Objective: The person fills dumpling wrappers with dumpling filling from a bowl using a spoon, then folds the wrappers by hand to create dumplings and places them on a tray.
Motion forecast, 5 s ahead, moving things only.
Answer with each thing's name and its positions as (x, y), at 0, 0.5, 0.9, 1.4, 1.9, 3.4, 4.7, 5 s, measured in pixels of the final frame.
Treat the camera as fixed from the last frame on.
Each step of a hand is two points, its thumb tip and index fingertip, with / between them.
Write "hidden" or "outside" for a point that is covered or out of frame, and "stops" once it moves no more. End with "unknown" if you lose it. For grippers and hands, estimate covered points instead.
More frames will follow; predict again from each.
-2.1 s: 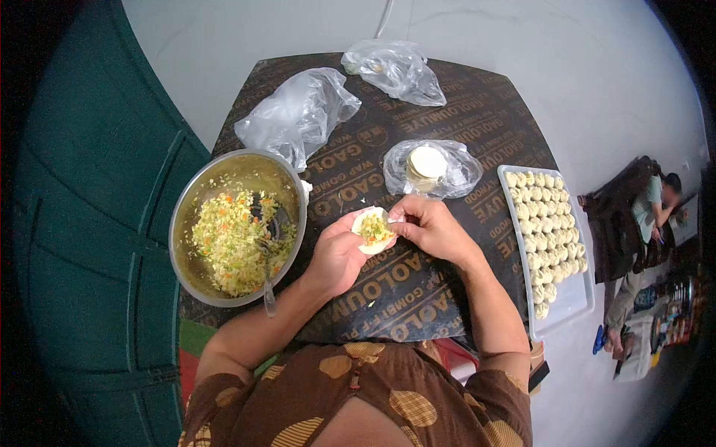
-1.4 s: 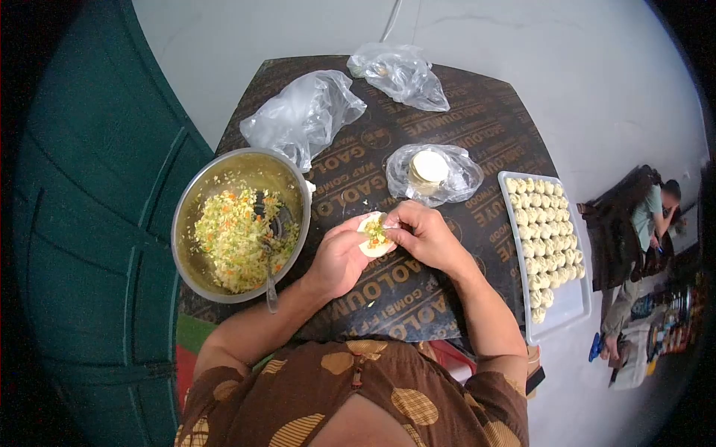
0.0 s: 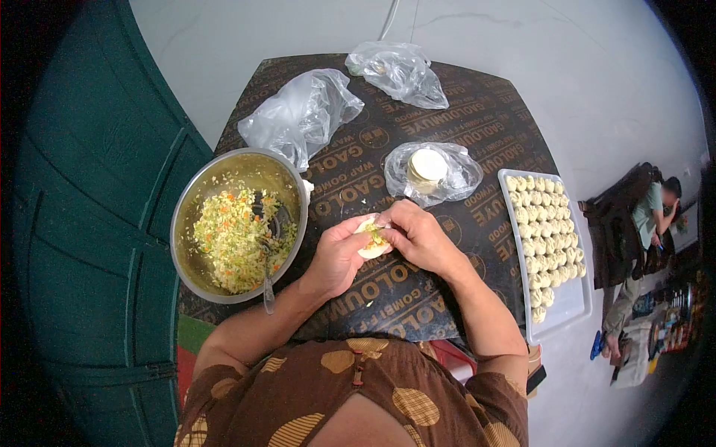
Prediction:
right hand: (386, 233)/(383, 222) (384, 234)/(381, 224) (399, 224)/(401, 218) (394, 235)/(398, 230) (394, 233)/(396, 229) (389, 228)/(387, 221) (398, 225)/(400, 221) (391, 229)/(391, 226)

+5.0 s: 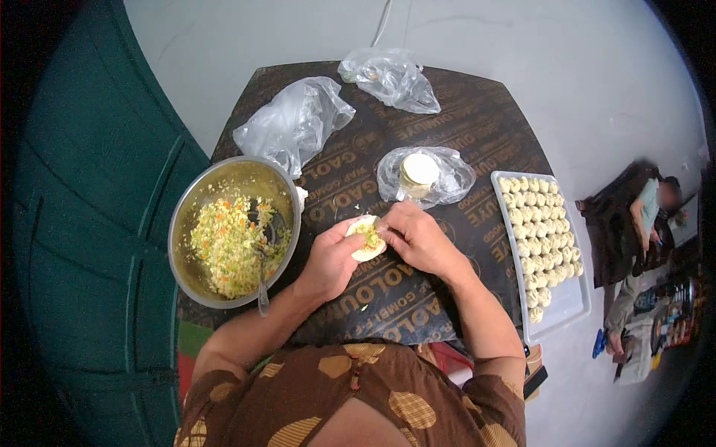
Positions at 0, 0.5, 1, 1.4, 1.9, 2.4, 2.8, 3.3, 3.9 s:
left hand: (360, 234)/(374, 219) (362, 238)/(374, 224) (359, 237)/(375, 224) (357, 234)/(373, 221) (363, 239)/(380, 229) (351, 246)/(368, 219) (358, 250)/(370, 221) stops
right hand: (383, 233)/(383, 230) (384, 233)/(385, 229) (387, 229)/(385, 218) (387, 226)/(385, 216) (391, 220)/(389, 212) (381, 232)/(384, 228) (377, 244)/(381, 237) stops

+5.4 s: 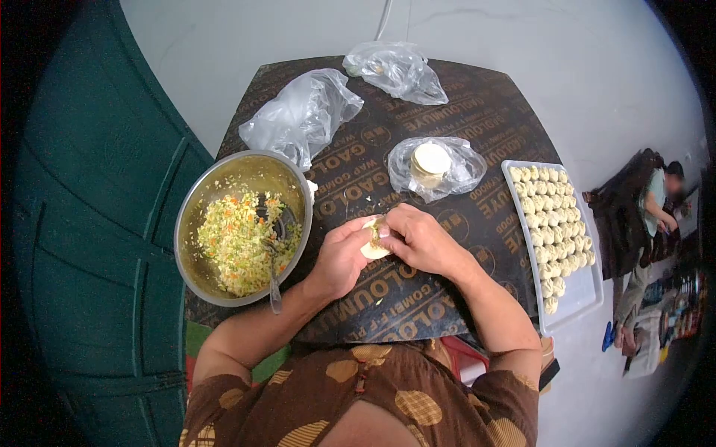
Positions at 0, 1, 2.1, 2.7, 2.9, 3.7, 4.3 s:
right hand: (382, 242)/(389, 234) (387, 239)/(389, 231) (391, 229)/(391, 224) (394, 227)/(397, 224) (394, 224)/(397, 222) (393, 231)/(397, 229) (400, 219)/(404, 216)

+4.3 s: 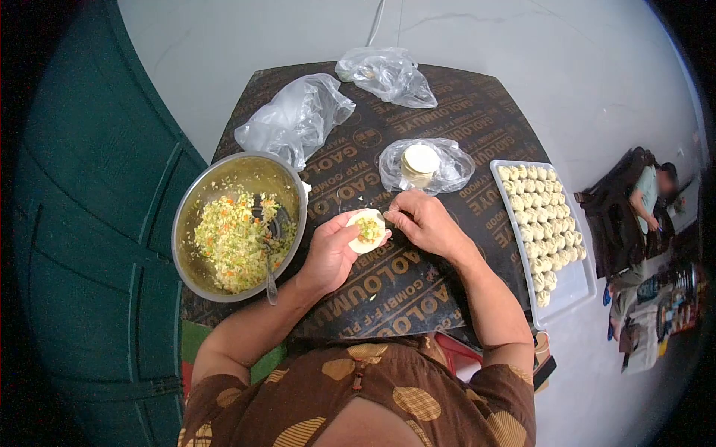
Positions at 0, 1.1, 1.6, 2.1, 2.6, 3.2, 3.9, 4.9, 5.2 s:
right hand: (392, 215)/(395, 213) (381, 239)/(386, 231) (376, 244)/(384, 235) (374, 242)/(383, 233) (379, 233)/(383, 229) (390, 233)/(391, 225) (386, 230)/(387, 224) (386, 226)/(386, 221) (393, 221)/(393, 218)

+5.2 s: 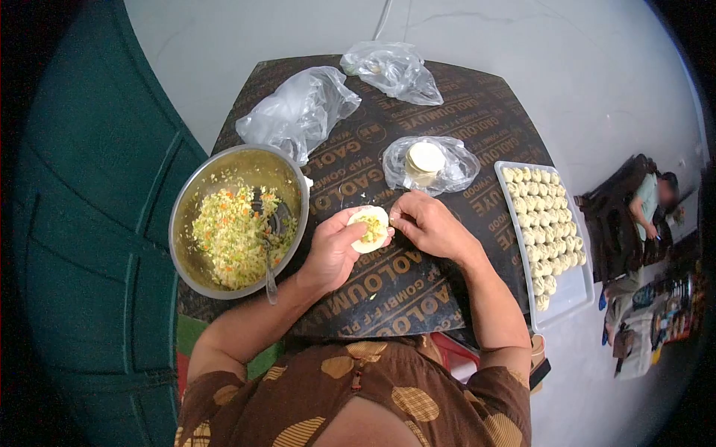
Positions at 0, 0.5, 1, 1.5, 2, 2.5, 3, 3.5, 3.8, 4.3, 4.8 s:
left hand: (363, 224)/(376, 212) (362, 223)/(374, 210) (364, 223)/(377, 214) (364, 226)/(376, 214) (358, 222)/(372, 212) (356, 223)/(373, 213) (366, 228)/(378, 216) (360, 225)/(376, 216) (364, 226)/(378, 218) (366, 225)/(380, 219) (368, 239)/(382, 213)
right hand: (397, 220)/(397, 217) (388, 219)/(392, 225) (389, 217)/(392, 218) (387, 234)/(389, 228) (384, 234)/(389, 228) (376, 237)/(384, 232) (379, 238)/(384, 230) (378, 237)/(385, 230) (379, 237)/(384, 231) (376, 237)/(384, 232) (382, 232)/(387, 226)

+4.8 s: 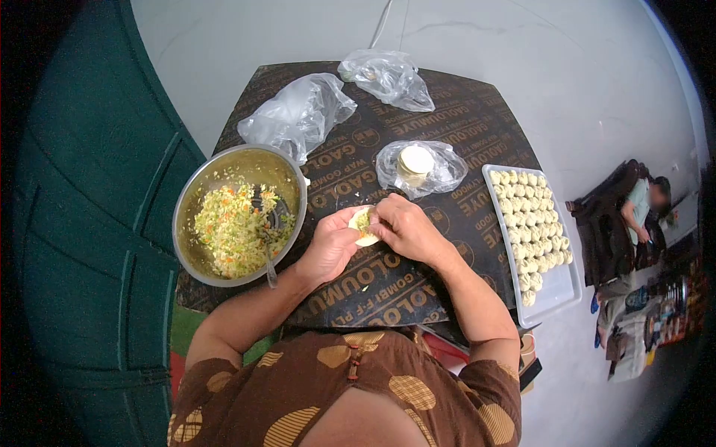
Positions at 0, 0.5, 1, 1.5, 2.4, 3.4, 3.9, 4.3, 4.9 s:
left hand: (361, 233)/(375, 210) (362, 229)/(375, 212) (356, 223)/(371, 209) (355, 216)/(369, 208) (353, 214)/(368, 209) (361, 223)/(366, 221) (357, 218)/(366, 215) (360, 221)/(364, 217) (362, 227)/(365, 220)
right hand: (374, 227)/(379, 222) (372, 229)/(378, 223) (378, 217)/(379, 211) (380, 210)/(379, 206) (378, 219)/(375, 216) (372, 230)/(376, 223) (374, 224)/(380, 223) (372, 229)/(377, 226) (372, 232)/(377, 226)

